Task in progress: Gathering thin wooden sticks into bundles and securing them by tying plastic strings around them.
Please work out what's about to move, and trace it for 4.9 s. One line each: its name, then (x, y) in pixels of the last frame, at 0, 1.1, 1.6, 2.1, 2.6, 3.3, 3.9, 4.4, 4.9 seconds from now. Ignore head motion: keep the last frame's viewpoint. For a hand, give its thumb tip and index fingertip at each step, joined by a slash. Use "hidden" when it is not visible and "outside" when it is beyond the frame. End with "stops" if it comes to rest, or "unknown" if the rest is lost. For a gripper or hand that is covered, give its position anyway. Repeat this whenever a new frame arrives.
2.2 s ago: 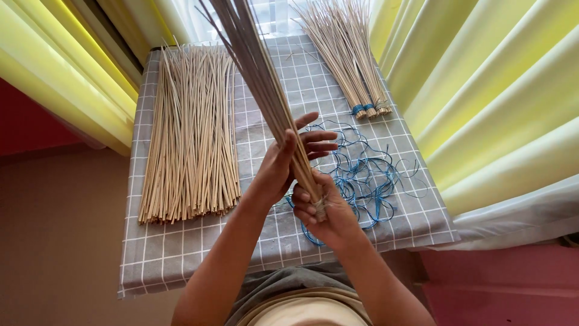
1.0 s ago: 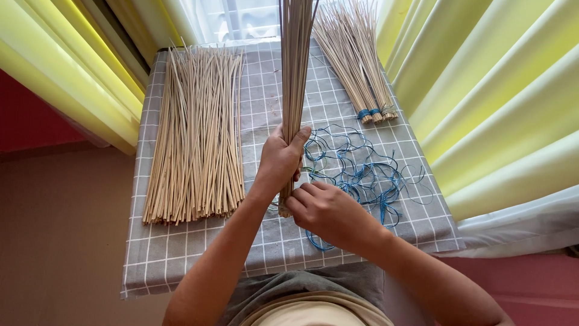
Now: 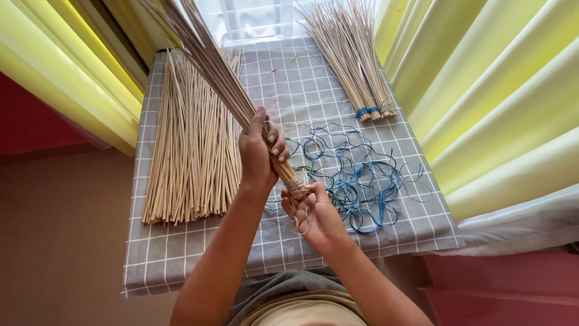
bundle of thin wooden sticks: (231, 91) (148, 98) (172, 102) (154, 106) (144, 116) (194, 106) (233, 111) (264, 104) (245, 98)
beige plastic string: (298, 192) (311, 180) (310, 180) (314, 190) (410, 158) (383, 142) (383, 140) (378, 142) (378, 142)
left hand: (262, 109)/(268, 121) (209, 109)/(227, 121) (248, 124)/(269, 142) (220, 118)/(244, 132) (199, 122)/(223, 138) (255, 152)/(263, 159) (274, 157)/(281, 167) (295, 147)/(303, 155) (276, 136)/(257, 149)
right hand: (306, 185)/(298, 187) (334, 175)/(322, 183) (316, 155)/(308, 147) (314, 173)/(308, 168) (415, 134)/(414, 131) (371, 140)/(370, 129) (383, 109)/(375, 104) (284, 206)/(285, 214) (257, 202)/(265, 207)

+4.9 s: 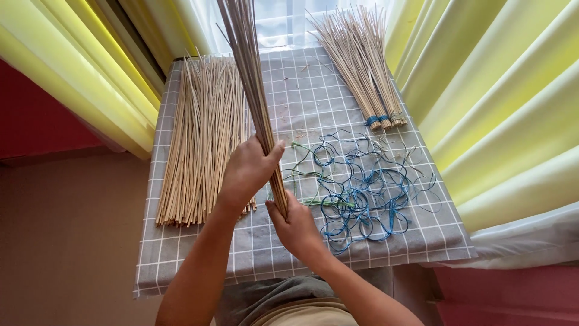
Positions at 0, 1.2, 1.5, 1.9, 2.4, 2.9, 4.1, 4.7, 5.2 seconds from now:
bundle of thin wooden sticks: (258, 104) (208, 127) hidden hidden hidden hidden hidden hidden hidden
pile of loose wooden sticks: (206, 143) (206, 143) (216, 140) (215, 142) (219, 139) (214, 139) stops
left hand: (288, 141)/(268, 154) (219, 137)/(199, 146) (228, 140)/(197, 142) (233, 136)/(197, 126) (266, 156)/(272, 142) (254, 151)/(249, 144) (242, 139)/(242, 130) (246, 143)/(247, 140) (249, 165)/(251, 138)
right hand: (266, 206)/(274, 210) (257, 228)/(253, 226) stops

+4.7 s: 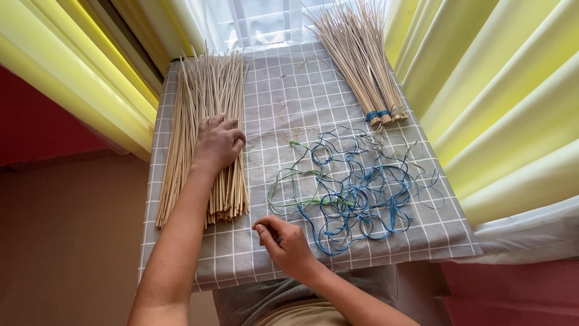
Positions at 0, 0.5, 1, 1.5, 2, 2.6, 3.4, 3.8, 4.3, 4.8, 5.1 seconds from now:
bundle of thin wooden sticks: (349, 72) (349, 72) (349, 72) (349, 72) (349, 72) (346, 67) (353, 62) (317, 69) (259, 116) (266, 120) (284, 126)
blue plastic string: (372, 116) (372, 116) (372, 116) (372, 116) (372, 116) hidden hidden (373, 181) (309, 218) (293, 223) (288, 228)
pile of loose wooden sticks: (206, 140) (206, 141) (206, 141) (206, 143) (194, 149) stops
left hand: (244, 144)/(245, 140) (247, 165)/(248, 138) (253, 161)/(250, 134) (257, 155)/(258, 134) (253, 146)/(304, 139) (264, 166)/(280, 175) (286, 174)/(296, 183) (298, 164)/(316, 164) (301, 149)/(304, 157) (298, 150)/(297, 160) (305, 157)/(301, 167)
right hand: (258, 228)/(254, 229) (259, 228)/(254, 229) (258, 227)/(255, 229) (260, 229)/(255, 230) (273, 200)/(268, 163) (360, 107)/(378, 96) (374, 90)/(387, 78) (372, 154)/(376, 151) (326, 192)/(311, 190) (303, 223)/(294, 220) (296, 228)/(294, 224)

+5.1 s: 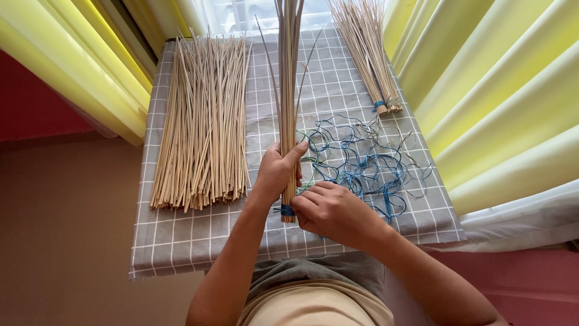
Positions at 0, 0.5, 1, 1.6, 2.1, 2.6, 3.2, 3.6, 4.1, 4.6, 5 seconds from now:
bundle of thin wooden sticks: (289, 109) (266, 115) (212, 103) (199, 102) (197, 113) (193, 115) (223, 121) (251, 120) (327, 125) (334, 124) (332, 126)
blue plastic string: (287, 211) (289, 201) (305, 195) (313, 221) (349, 173) (428, 69) hidden hidden hidden hidden hidden
left hand: (306, 141)/(302, 152) (287, 133)/(287, 146) (269, 137)/(274, 142) (253, 132)/(264, 144) (248, 149)/(256, 158) (242, 158)/(252, 167) (265, 154)/(273, 160) (290, 171)/(294, 175) (282, 236)/(279, 230) (285, 222)/(283, 219) (289, 221)/(287, 222)
right hand: (296, 210)/(294, 206) (306, 210)/(304, 203) (329, 178)/(304, 183) (312, 210)/(307, 215) unknown

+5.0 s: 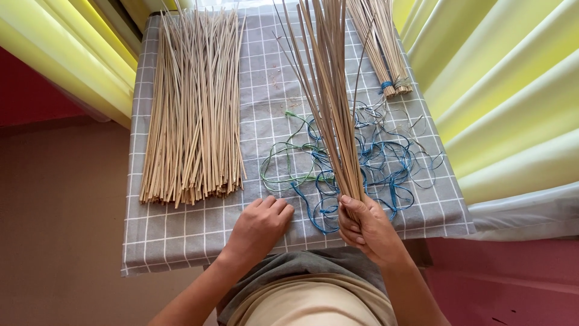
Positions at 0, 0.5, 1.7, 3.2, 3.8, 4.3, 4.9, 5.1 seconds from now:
bundle of thin wooden sticks: (333, 113) (339, 104) (213, 39) hidden hidden hidden hidden hidden
left hand: (287, 214)/(285, 215) (287, 90)/(279, 91) (233, 91)/(214, 90) (215, 105)/(177, 96) (211, 109)/(203, 77) (202, 113)/(196, 83) stops
right hand: (345, 196)/(343, 207) (346, 193)/(345, 203) (244, 182)/(253, 156) (266, 198)/(262, 187) (266, 199)/(262, 187) (256, 200)/(252, 186) (209, 106)/(216, 98) (202, 113)/(210, 100)

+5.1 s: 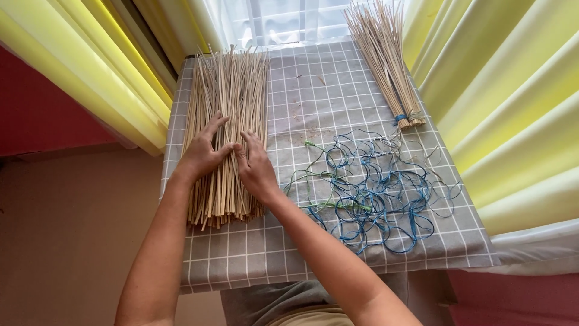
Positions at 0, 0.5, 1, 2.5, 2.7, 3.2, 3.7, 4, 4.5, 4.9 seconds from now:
left hand: (235, 145)/(230, 118) (220, 146)/(222, 120) (220, 139)/(222, 120) (232, 135)/(223, 115) (236, 139)/(222, 115) (221, 133)/(213, 113) (221, 132)/(216, 114) (224, 133)/(213, 115) (218, 133)/(216, 120) (216, 137)/(210, 120)
right hand: (234, 144)/(239, 132) (218, 159)/(232, 135) (217, 163)/(228, 136) (220, 161)/(229, 139) (223, 160)/(231, 139) (216, 166)/(229, 140) (217, 166)/(226, 139) (211, 174)/(226, 139) stops

